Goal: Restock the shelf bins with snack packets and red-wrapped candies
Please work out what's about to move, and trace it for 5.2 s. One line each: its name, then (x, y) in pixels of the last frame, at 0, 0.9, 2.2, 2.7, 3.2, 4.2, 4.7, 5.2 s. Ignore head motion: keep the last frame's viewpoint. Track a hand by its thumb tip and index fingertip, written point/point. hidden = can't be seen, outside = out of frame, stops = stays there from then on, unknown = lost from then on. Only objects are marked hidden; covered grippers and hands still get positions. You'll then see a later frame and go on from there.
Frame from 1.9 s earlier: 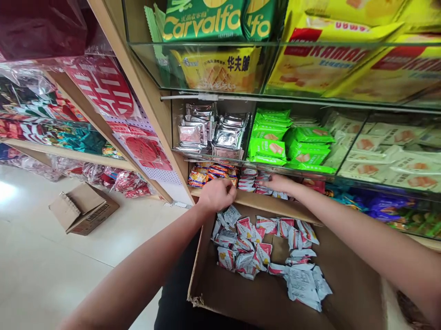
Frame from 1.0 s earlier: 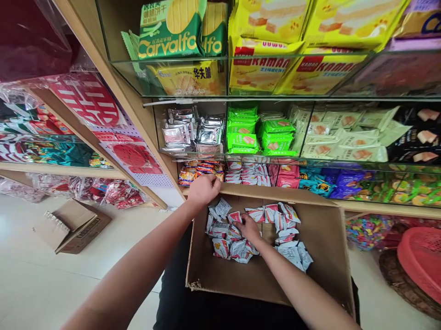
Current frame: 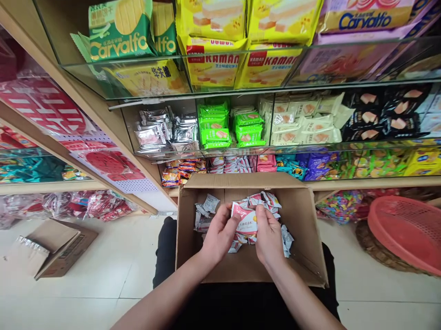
open cardboard box of snacks: (249, 233) (249, 233) (240, 237) (243, 232) (240, 221) (243, 228) (246, 234) (249, 236)
pink and white snack packet: (245, 220) (243, 224) (245, 200) (226, 169) hidden hidden hidden hidden
pink and white snack packet: hidden hidden hidden hidden hidden hidden (223, 232) (232, 219)
left hand: (242, 215)/(241, 211) (229, 212)/(229, 223) (207, 193)/(208, 192) (197, 181)/(197, 188) (195, 181)/(197, 188) (196, 180)/(196, 188) (195, 180)/(195, 187) (205, 204)/(208, 194)
right hand: (259, 208)/(250, 209) (261, 212)/(258, 222) (250, 199)/(252, 197) (226, 167)/(227, 167) (215, 165)/(218, 166) (231, 227)/(222, 223) (221, 240)/(224, 230) (234, 218)/(233, 221)

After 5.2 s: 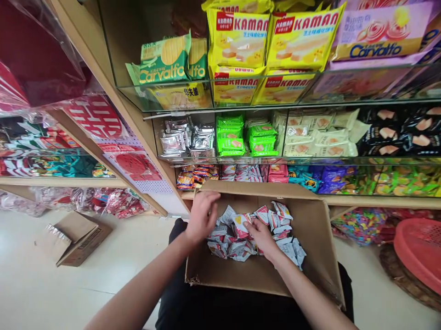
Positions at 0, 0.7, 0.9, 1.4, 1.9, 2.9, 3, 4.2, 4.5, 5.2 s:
open cardboard box of snacks: (263, 246) (263, 246) (263, 246) (263, 246) (263, 246) (263, 246) (263, 246) (250, 223) (255, 233) (256, 236)
pink and white snack packet: (243, 224) (248, 229) (254, 221) (257, 224) (259, 226) (250, 229) (249, 229) hidden hidden hidden
left hand: (218, 205)/(222, 196) (250, 222)/(248, 224) (248, 221)/(244, 218) (252, 228)/(249, 218) (248, 216)/(248, 220) (236, 209)/(237, 215) (235, 207)/(236, 212) (214, 184)/(213, 190) stops
right hand: (244, 222)/(243, 226) (257, 220)/(253, 225) (265, 215)/(262, 219) (272, 213)/(269, 223) (277, 217)/(273, 227) (254, 224)/(253, 217) (254, 222)/(254, 214) unknown

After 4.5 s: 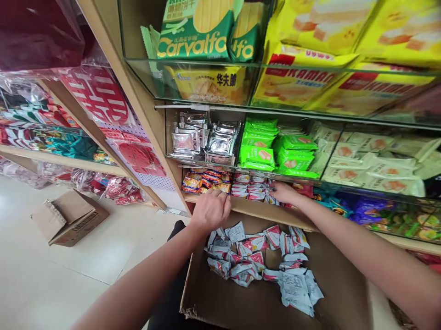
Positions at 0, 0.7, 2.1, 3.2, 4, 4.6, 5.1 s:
open cardboard box of snacks: (276, 273) (277, 277) (285, 289) stops
pink and white snack packet: hidden hidden (292, 286) (302, 292) (307, 297) (309, 294) (306, 291)
left hand: (230, 197)/(226, 203) (231, 197)/(226, 203) (286, 255)/(281, 264) (280, 265)/(276, 272) (285, 272)/(283, 276) (289, 270)/(287, 274) (287, 266)/(284, 273)
right hand: (268, 190)/(268, 188) (250, 282)/(239, 261) (313, 271)/(300, 268) (335, 282)/(320, 276) (341, 285)/(324, 274) (341, 282)/(323, 272) (335, 279)/(319, 271)

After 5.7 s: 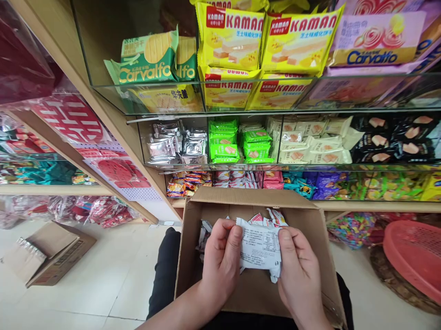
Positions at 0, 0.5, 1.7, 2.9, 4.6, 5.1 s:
open cardboard box of snacks: (256, 259) (256, 259) (256, 259) (256, 259) (251, 255) (241, 236)
pink and white snack packet: (259, 247) (260, 245) (264, 243) (258, 231) (244, 185) hidden
left hand: (240, 228)/(241, 236) (239, 227)/(241, 235) (240, 235)/(240, 221) (242, 219)/(246, 215) (216, 191)/(214, 193) (213, 192)/(212, 194)
right hand: (282, 235)/(273, 233) (282, 235)/(273, 232) (288, 234)/(282, 232) (273, 232)/(269, 232) (252, 187)/(245, 184) unknown

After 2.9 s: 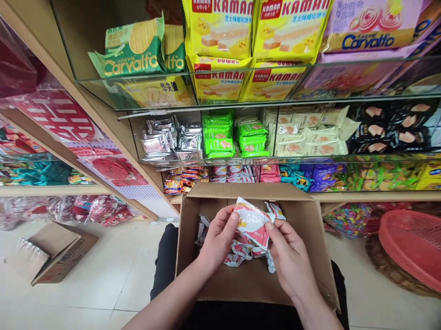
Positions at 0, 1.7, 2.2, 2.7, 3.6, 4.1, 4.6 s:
open cardboard box of snacks: (252, 247) (244, 246) (233, 227) (238, 233) (246, 250) stops
pink and white snack packet: (252, 224) (240, 180) hidden hidden hidden hidden hidden
pink and white snack packet: hidden hidden hidden hidden (238, 250) (243, 232) (238, 237)
left hand: (236, 212)/(240, 209) (212, 186)/(211, 189) (209, 187)/(209, 189) (208, 188)/(208, 189) (208, 190)/(206, 193) (211, 209)/(215, 195) (235, 222)/(235, 224)
right hand: (267, 225)/(264, 224) (248, 181)/(242, 179) unknown

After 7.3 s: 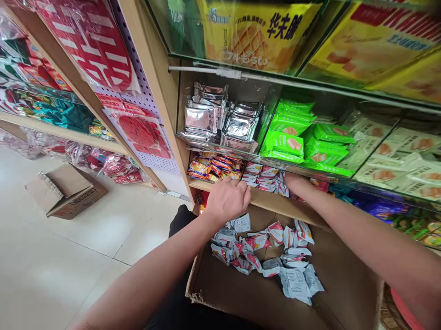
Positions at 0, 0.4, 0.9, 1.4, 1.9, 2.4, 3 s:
open cardboard box of snacks: (284, 266) (285, 267) (291, 273) (290, 271) (290, 272) (292, 271) (294, 274)
right hand: (286, 172)/(281, 172) (288, 177)/(286, 179) (292, 182)/(289, 182) (290, 182)/(287, 180) (286, 185)/(279, 182) (290, 180)/(287, 180) (290, 202)/(287, 197)

